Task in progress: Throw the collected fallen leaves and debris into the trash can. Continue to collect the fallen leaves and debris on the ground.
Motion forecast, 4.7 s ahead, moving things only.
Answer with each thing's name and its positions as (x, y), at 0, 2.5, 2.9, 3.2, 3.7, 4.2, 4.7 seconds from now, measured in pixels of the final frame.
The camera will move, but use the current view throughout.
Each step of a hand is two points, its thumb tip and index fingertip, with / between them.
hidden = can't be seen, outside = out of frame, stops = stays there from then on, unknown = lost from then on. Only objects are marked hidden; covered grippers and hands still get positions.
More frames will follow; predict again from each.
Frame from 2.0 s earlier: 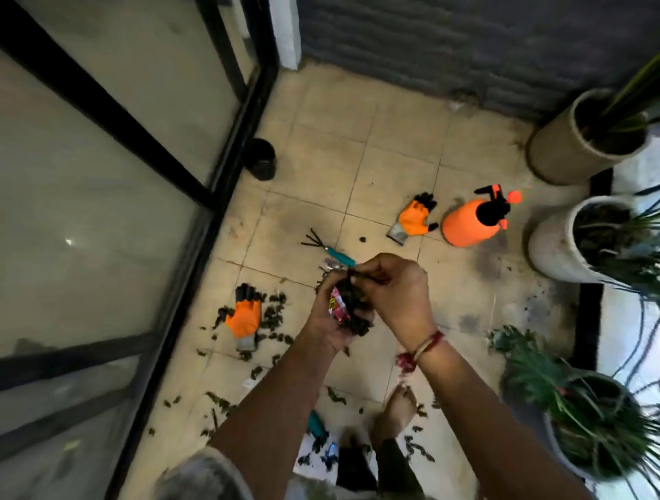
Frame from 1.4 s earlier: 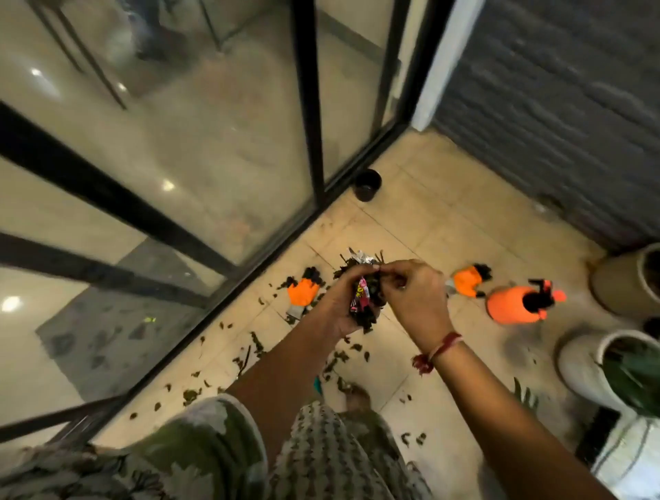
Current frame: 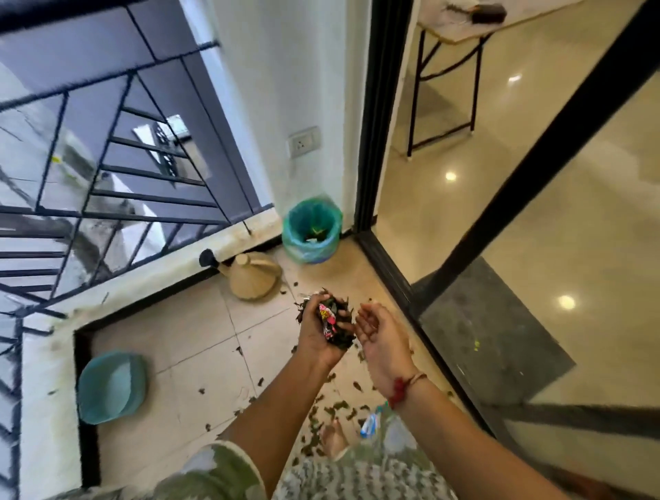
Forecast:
bunch of leaves and debris with a pink wrapper: (332, 320) (307, 227) (307, 227) (307, 227) hidden hidden hidden
right hand: (365, 304)/(361, 305) (298, 221)/(294, 221) (242, 262)/(239, 265) (199, 333)/(197, 336) outside outside outside

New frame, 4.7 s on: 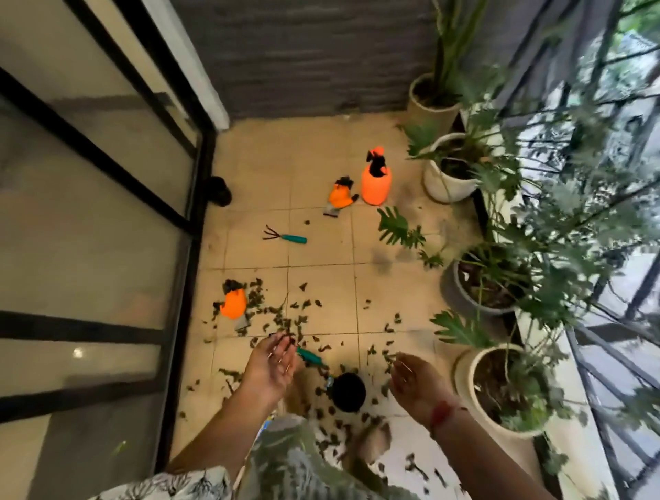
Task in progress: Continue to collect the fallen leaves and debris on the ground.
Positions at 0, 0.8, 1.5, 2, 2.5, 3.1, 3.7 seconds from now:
handful of dark green leaves: hidden hidden hidden hidden (319, 231) (362, 234) (358, 230)
left hand: (283, 337)/(289, 336) (216, 249)/(221, 250) (268, 249)/(272, 248) (292, 247)/(293, 246) (311, 237)/(313, 236) (364, 227)/(365, 228) (360, 223)/(361, 224)
right hand: (397, 359)/(397, 359) (291, 252)/(285, 251) (311, 233)/(309, 234) (313, 226)/(306, 217) (318, 231)/(315, 230) (396, 222)/(394, 219) (411, 217)/(413, 219)

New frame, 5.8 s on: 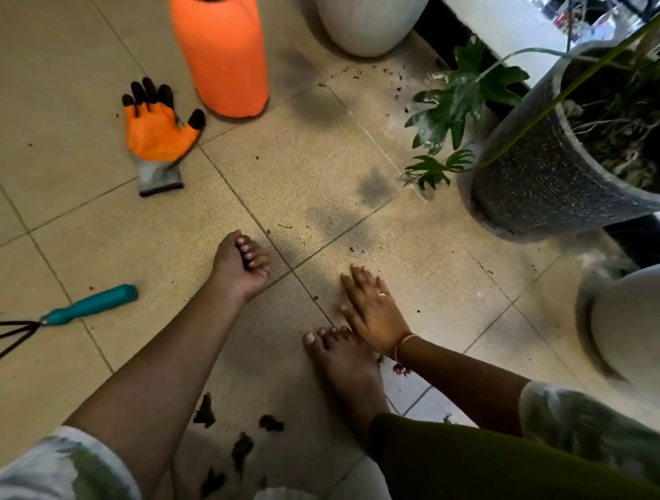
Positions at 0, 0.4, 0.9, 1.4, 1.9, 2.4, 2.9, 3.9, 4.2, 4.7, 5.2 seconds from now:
handful of dark green leaves: (244, 258) (238, 264) (233, 271) (140, 316) (131, 318) (30, 411) outside outside outside outside hidden
left hand: (244, 232)/(241, 242) (239, 239)/(238, 249) (234, 249)/(232, 257) (137, 291)/(133, 302) (126, 294)/(122, 304) (34, 377)/(18, 397) outside outside outside outside outside
right hand: (344, 303)/(345, 272) (475, 260)/(507, 253) (329, 320)/(326, 282) (314, 333)/(305, 289) (245, 261)/(245, 221) (182, 465)/(151, 452) outside outside outside outside outside

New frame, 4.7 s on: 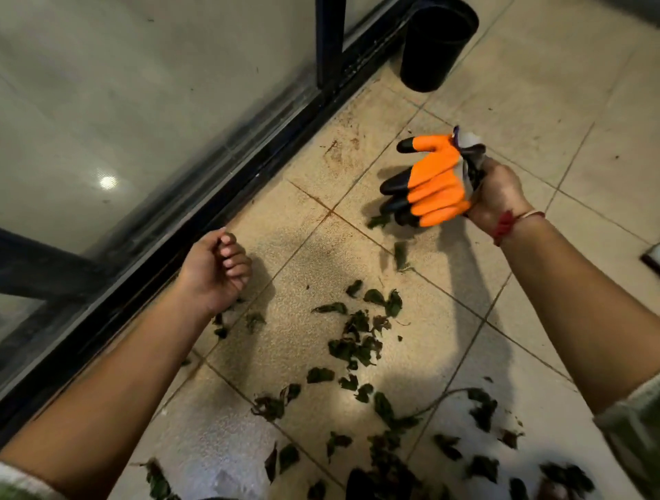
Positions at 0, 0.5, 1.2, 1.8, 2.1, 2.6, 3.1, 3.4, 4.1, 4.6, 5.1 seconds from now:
orange gardening glove: (435, 180) (464, 170) (468, 194) stops
handful of dark green leaves: (220, 262) hidden hidden (266, 267) (238, 268) (252, 270) (319, 289) (270, 327) (138, 385) (136, 393) (53, 424)
left hand: (235, 229)/(225, 241) (407, 247)/(373, 203) (268, 242)/(281, 256) (264, 241)/(269, 251) (247, 243)/(242, 252) (258, 245)/(255, 254) (311, 263)/(336, 270) (264, 289)/(271, 305) (120, 366)/(135, 349) (105, 381)/(124, 356) (39, 417)/(44, 394)
right hand: (460, 150)/(442, 161) (493, 146)/(473, 164) (357, 289)/(384, 245) (327, 341)/(343, 282) (336, 324)/(361, 266) (495, 218)/(489, 202) (321, 286)/(323, 279) (278, 330)/(264, 313) (240, 298)/(251, 245) (151, 377)/(147, 315) (124, 441)/(129, 409)

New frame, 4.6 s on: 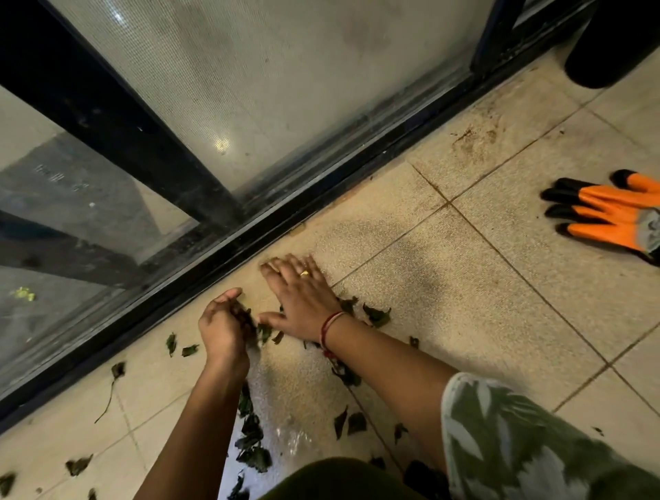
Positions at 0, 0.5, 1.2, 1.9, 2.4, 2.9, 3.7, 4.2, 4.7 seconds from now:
handful of dark green leaves: (243, 322) (184, 325) (286, 296) (308, 304) (387, 332) (390, 309) (392, 314) (375, 309) (363, 298)
left hand: (224, 304)/(241, 288) (176, 316)/(182, 299) (289, 278)/(297, 268) (307, 282)/(322, 274) (398, 314)/(410, 303) (397, 285)/(410, 293) (402, 293)/(424, 306) unknown
right hand: (257, 312)/(263, 260) (229, 357)/(235, 333) (365, 327)/(361, 274) (356, 357)/(362, 347) (441, 240)/(443, 262) (406, 306)/(401, 308) (369, 292)/(365, 287) (379, 302)/(361, 284) (478, 280)/(496, 254)

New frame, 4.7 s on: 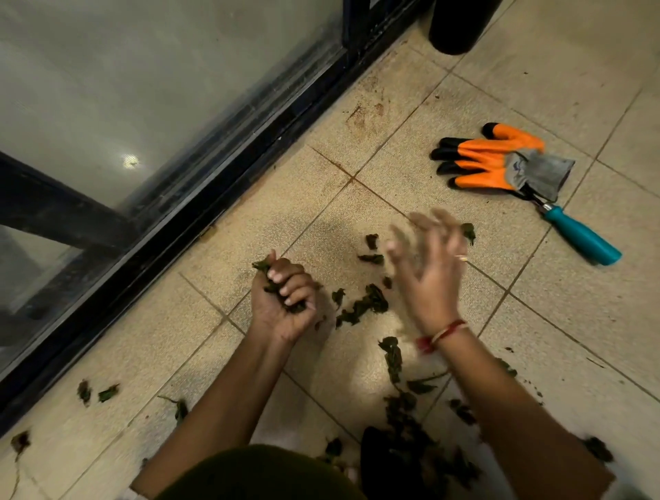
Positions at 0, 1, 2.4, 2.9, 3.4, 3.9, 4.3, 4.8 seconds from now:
handful of dark green leaves: (282, 287) (246, 247) outside hidden hidden hidden hidden hidden
left hand: (283, 255)/(277, 276) (244, 216)/(238, 237) outside unknown
right hand: (379, 242)/(396, 216) (349, 331)/(352, 327) outside unknown

